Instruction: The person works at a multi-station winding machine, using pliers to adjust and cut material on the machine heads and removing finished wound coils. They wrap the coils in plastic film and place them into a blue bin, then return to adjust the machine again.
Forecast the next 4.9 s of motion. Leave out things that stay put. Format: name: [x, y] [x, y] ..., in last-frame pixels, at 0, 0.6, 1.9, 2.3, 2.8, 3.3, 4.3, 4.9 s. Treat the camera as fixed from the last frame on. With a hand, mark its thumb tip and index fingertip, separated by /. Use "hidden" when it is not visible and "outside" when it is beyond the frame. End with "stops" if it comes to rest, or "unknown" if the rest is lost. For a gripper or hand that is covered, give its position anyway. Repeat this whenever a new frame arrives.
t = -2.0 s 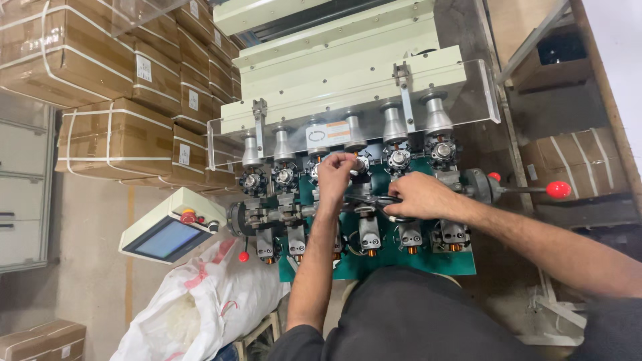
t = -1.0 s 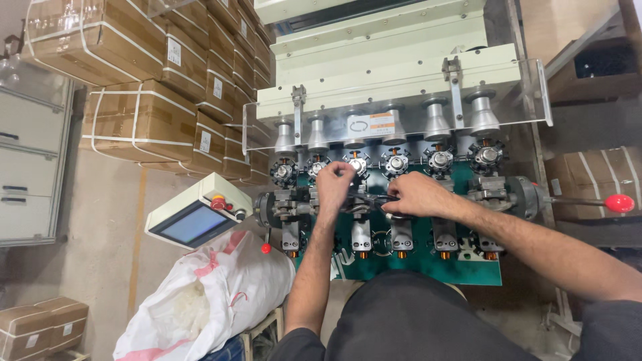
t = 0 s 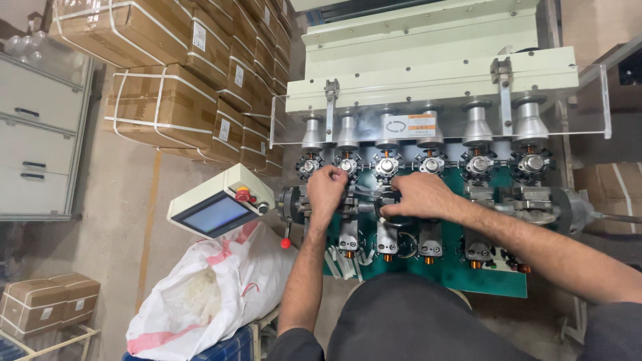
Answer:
black-handled scissors: [381, 197] [369, 200] [332, 204] [358, 208] [423, 266] [444, 257] [454, 259] [454, 259]
left hand: [343, 173]/[341, 174] [344, 170]/[343, 168] [322, 162]/[323, 160] [313, 183]/[319, 178] [295, 178]/[297, 171] [291, 239]/[292, 233] [354, 292]/[360, 302] [343, 268]/[358, 266]
right hand: [388, 210]/[400, 193] [376, 208]/[391, 199] [339, 213]/[351, 203] [362, 218]/[376, 213] [429, 273]/[421, 259] [428, 255]/[448, 251] [367, 304]/[369, 313] [350, 266]/[343, 262]

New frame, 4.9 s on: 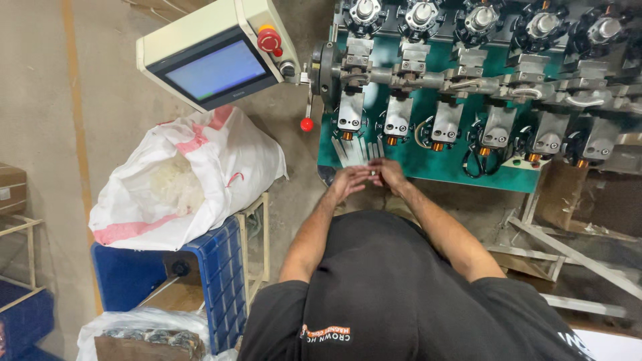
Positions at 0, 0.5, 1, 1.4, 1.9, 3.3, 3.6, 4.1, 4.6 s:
black stator with copper coil: [348, 128] [348, 128] [354, 139] [393, 173] [416, 180] [385, 160] [369, 165] [366, 163] [385, 162]
left hand: [361, 160]/[376, 158] [319, 134]/[326, 130] [345, 101]/[356, 122] [391, 177]/[394, 156] [400, 151]/[409, 156] [383, 144]/[381, 132] [368, 148]/[369, 140] [367, 150]/[367, 143] [382, 149]/[382, 143]
right hand: [370, 157]/[360, 153] [361, 154]/[366, 136] [365, 110]/[341, 130] [393, 148]/[392, 173] [423, 154]/[420, 146] [490, 24]/[469, 13] [479, 32]/[471, 15] [467, 32]/[459, 25] [590, 52]/[599, 27]

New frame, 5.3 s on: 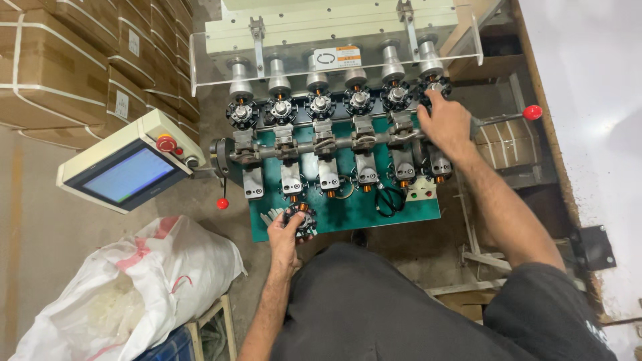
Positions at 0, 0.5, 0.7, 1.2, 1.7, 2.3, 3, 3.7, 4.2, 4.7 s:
black stator with copper coil: [300, 222] [273, 238] [268, 252] [268, 238] [291, 228] [306, 217] [301, 207] stops
black stator with copper coil: [293, 193] [293, 193] [293, 193] [293, 193] [293, 193] [293, 193] [295, 206] [301, 226] [293, 216] [262, 241]
white tape strip: [288, 214] [288, 214] [287, 209] [241, 221] [265, 218] hidden hidden hidden hidden hidden
left hand: [301, 213]/[301, 211] [277, 236]/[276, 234] [274, 249]/[274, 247] [284, 241]/[272, 225] [308, 231]/[297, 209] [294, 198]/[300, 201] [314, 209]/[307, 198] [308, 219]/[306, 216] [300, 211]/[299, 207] [269, 240]/[272, 238]
right hand: [420, 108]/[429, 94] [315, 236]/[317, 243] [309, 229]/[309, 234] [305, 235]/[315, 240] [314, 231]/[310, 216] [313, 206]/[314, 207] [308, 186]/[302, 201] [313, 212]/[310, 208] [303, 223]/[303, 219] [305, 234]/[305, 241]

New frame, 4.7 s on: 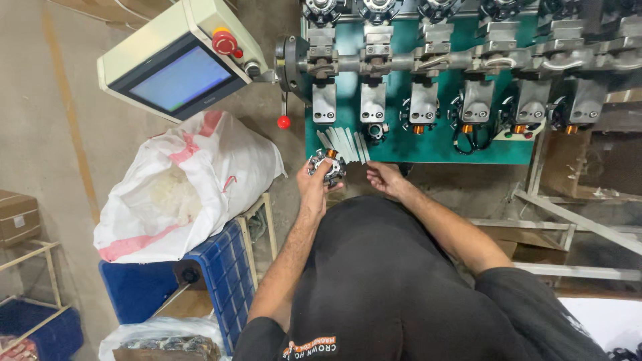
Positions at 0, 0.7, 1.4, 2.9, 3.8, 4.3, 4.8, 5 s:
black stator with copper coil: [326, 167] [349, 170] [377, 156] [380, 193] [382, 145] [383, 123] stops
black stator with copper coil: [419, 120] [419, 120] [419, 120] [419, 120] [427, 122] [412, 157] [404, 159] [402, 158]
white tape strip: [364, 147] [368, 155] [395, 157] [384, 183] hidden hidden hidden hidden
left hand: [328, 161]/[330, 159] [358, 170]/[350, 150] [381, 154]/[376, 133] [382, 192]/[397, 169] [403, 84]/[415, 84] [411, 158]/[409, 144] [402, 159]/[403, 151] [401, 158]/[399, 150]
right hand: [363, 156]/[362, 163] [379, 163]/[388, 170] [410, 161]/[414, 166] [389, 192]/[394, 180] [454, 96]/[424, 109] [416, 145]/[423, 136] [596, 7]/outside outside

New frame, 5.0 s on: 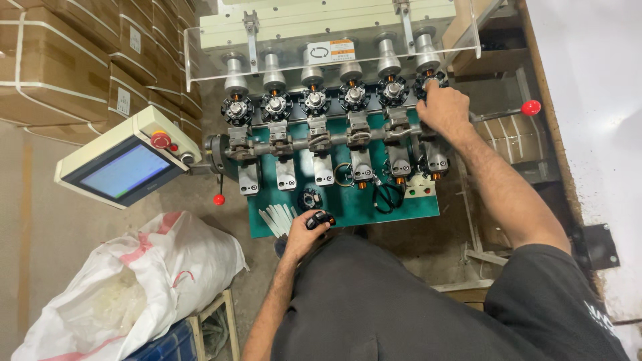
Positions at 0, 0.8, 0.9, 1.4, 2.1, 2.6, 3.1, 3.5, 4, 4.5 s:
black stator with copper coil: [311, 201] [311, 201] [311, 201] [311, 201] [311, 201] [311, 201] [311, 201] [311, 201] [311, 201] [374, 250]
black stator with copper coil: [311, 197] [311, 197] [311, 197] [311, 197] [311, 197] [311, 197] [311, 197] [311, 197] [311, 197] [375, 246]
black stator with copper coil: [320, 220] [300, 201] [299, 206] [300, 221] [290, 215] [253, 232] [262, 243] [275, 232] [297, 230] [309, 195]
white tape strip: [294, 213] hidden hidden hidden hidden [302, 226] [291, 232] [301, 223] [314, 233] hidden
left hand: [328, 225]/[327, 218] [310, 204]/[302, 192] [310, 204]/[305, 195] [304, 213]/[306, 207] [298, 206]/[302, 201] [263, 233]/[263, 230] [280, 259]/[270, 236] [287, 228]/[294, 218] [307, 242]/[310, 208] [317, 193]/[310, 182]
right hand: [421, 104]/[430, 89] [341, 208]/[339, 205] [342, 213]/[339, 209] [320, 215]/[314, 208] [307, 213]/[302, 208] [301, 231]/[304, 237] [285, 224]/[289, 231] [307, 219]/[310, 219] [319, 238]/[317, 226] [313, 198]/[319, 200]

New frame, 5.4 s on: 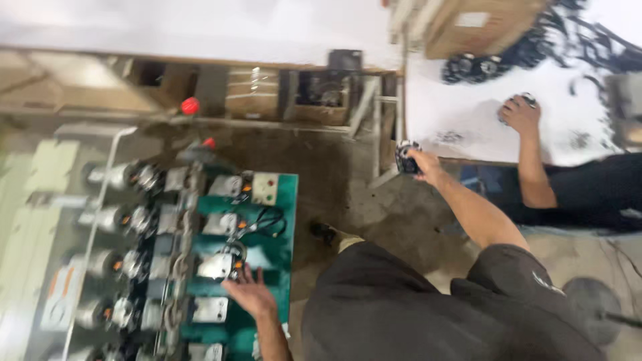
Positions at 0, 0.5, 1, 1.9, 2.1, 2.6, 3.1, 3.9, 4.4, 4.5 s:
black stator with copper coil: [407, 164] [474, 111] [463, 103] [463, 103] hidden hidden hidden hidden hidden hidden
black stator with copper coil: [407, 158] [479, 105] [469, 96] [469, 96] hidden hidden hidden hidden hidden hidden
black stator with copper coil: [408, 152] [483, 98] [475, 89] [475, 89] hidden hidden hidden hidden hidden hidden
black stator with copper coil: [237, 263] [233, 269] [226, 264] [254, 288] [232, 315] [230, 354] outside outside outside outside
white tape strip: [247, 354] [247, 354] [247, 354] [247, 354] [247, 354] [247, 354] [247, 354] [257, 344] [246, 354] [242, 353]
left hand: [223, 284]/[227, 267] [206, 275]/[213, 256] [204, 276]/[207, 258] [265, 272]/[255, 271] [249, 290]/[244, 293] [240, 321]/[239, 314] [246, 320]/[242, 320] outside [257, 354]/[243, 353] [251, 357]/[240, 344]
right hand: [401, 147]/[407, 155] [466, 113]/[469, 120] [241, 246]/[245, 253] [246, 269]/[258, 274] [265, 272]/[265, 273] [246, 301]/[241, 302] [253, 331]/[249, 331] [262, 341]/[264, 342] [254, 333]/[262, 324] [244, 335]/[249, 328]

